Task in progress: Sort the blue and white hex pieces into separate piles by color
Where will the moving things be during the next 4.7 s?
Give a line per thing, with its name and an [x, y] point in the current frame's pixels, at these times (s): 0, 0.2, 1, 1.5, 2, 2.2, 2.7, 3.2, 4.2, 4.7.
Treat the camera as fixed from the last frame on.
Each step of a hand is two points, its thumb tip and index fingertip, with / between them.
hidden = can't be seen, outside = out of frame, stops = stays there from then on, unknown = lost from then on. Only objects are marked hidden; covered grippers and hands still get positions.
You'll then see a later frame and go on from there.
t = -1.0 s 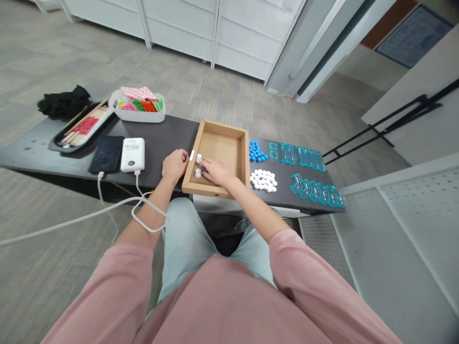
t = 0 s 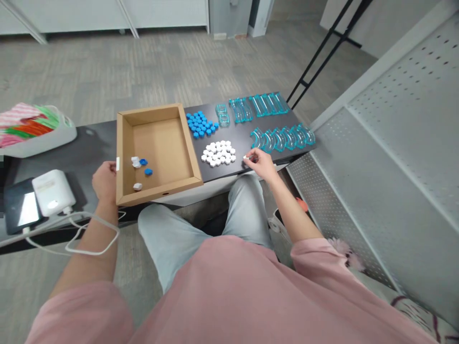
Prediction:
white hex piece: [138, 186] [138, 186] [138, 186] [141, 186] [183, 146] [229, 138] [237, 147] hidden hidden hidden
white hex piece: [136, 164] [136, 164] [136, 164] [136, 164] [136, 164] [136, 164] [136, 164] [136, 164] [219, 133] [245, 151]
left hand: [117, 169]/[120, 167] [117, 169]/[120, 167] [119, 170]/[124, 167] [126, 169]/[131, 167] [127, 167]/[131, 167] [126, 169]/[129, 166] [121, 170]/[126, 167] [127, 168]/[131, 167] [128, 166]/[133, 166] [121, 171]/[125, 167]
right hand: [244, 159]/[247, 158] [238, 160]/[239, 156] [235, 157]/[236, 150] [150, 184]/[146, 184] [185, 151]/[182, 145] [232, 144]/[226, 138] [244, 148]/[234, 140] [189, 157]/[183, 155] [216, 135]/[219, 134] [244, 152]/[248, 151]

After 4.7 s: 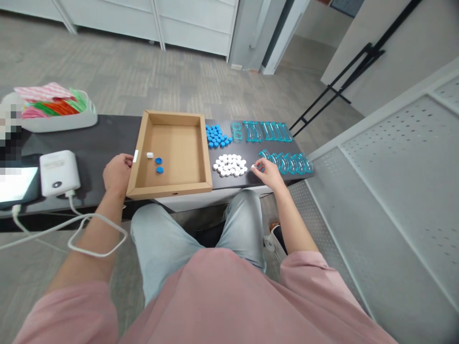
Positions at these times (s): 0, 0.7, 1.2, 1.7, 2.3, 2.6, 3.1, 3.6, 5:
blue hex piece: [159, 170] [159, 170] [159, 170] [159, 170] [159, 177] [166, 168] [227, 131] hidden hidden
blue hex piece: [158, 161] [158, 161] [158, 161] [158, 161] [158, 161] [158, 161] [158, 161] [158, 161] [235, 119]
right hand: [251, 168]/[255, 168] [251, 164]/[251, 161] [246, 165]/[247, 163] [191, 168]/[189, 167] [164, 179]/[158, 176] [171, 169]/[166, 167] [230, 134]/[227, 130] [223, 125]/[223, 125] [234, 118]/[233, 118]

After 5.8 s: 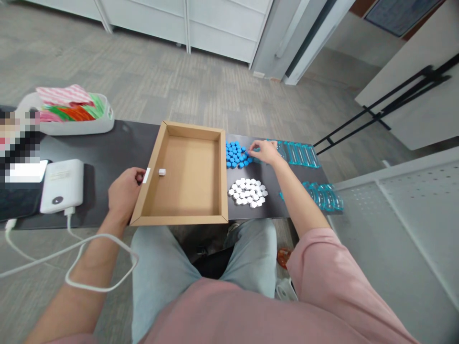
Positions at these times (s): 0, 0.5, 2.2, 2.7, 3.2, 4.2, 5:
right hand: [248, 152]/[250, 152] [199, 166]/[198, 162] [273, 230]/[267, 225] [266, 241]/[264, 238] [266, 247]/[266, 245] [258, 235]/[260, 229] [256, 233]/[258, 227]

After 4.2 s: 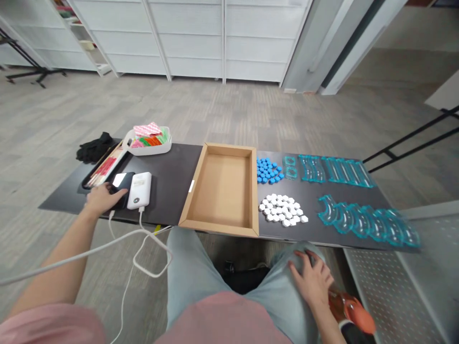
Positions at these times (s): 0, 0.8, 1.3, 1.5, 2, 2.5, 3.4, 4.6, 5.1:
left hand: [126, 188]/[110, 185] [128, 185]/[107, 184] [121, 183]/[105, 185] [94, 186]/[82, 185] [181, 178]/[183, 169] [186, 179]/[184, 167] stops
right hand: [293, 263]/[295, 256] [291, 260]/[293, 254] [290, 258]/[290, 252] [289, 257]/[289, 252] [288, 256]/[289, 251] [281, 255]/[282, 249] [281, 259]/[283, 250] [279, 213]/[281, 201] [282, 213]/[285, 204]

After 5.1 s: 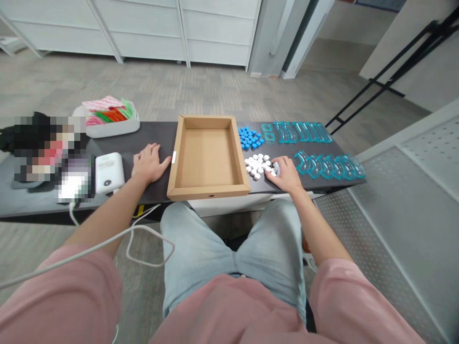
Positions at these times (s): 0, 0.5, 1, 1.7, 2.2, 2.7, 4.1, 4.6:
handful of white hex pieces: [272, 168] [274, 170] [273, 169] [277, 162] [230, 154] [194, 172] stops
right hand: [266, 172]/[267, 164] [267, 172]/[269, 169] [266, 172]/[268, 168] [271, 164]/[274, 161] [223, 158]/[226, 152] [218, 149]/[210, 148] [250, 169]/[246, 161] [248, 171]/[248, 162]

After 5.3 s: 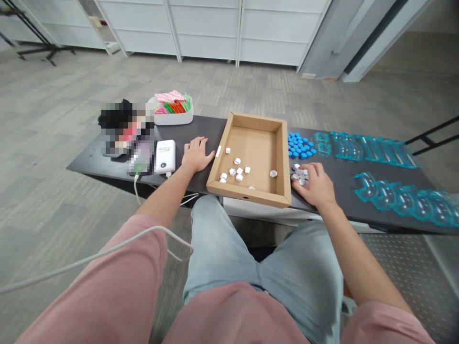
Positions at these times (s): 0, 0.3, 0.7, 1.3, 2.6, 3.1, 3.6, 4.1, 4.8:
handful of white hex pieces: [301, 176] [302, 175] [303, 176] [303, 177] [314, 160] [241, 167] stops
small bunch of white hex pieces: hidden hidden [293, 168] [293, 168] [293, 168] [293, 168] [293, 168] [288, 173] [282, 155]
right hand: [293, 178]/[289, 165] [294, 176]/[289, 167] [295, 177]/[292, 172] [295, 177]/[297, 176] [304, 157]/[306, 156] [268, 137]/[254, 145] [293, 179]/[309, 164] [279, 175]/[277, 168] [271, 157]/[265, 154]

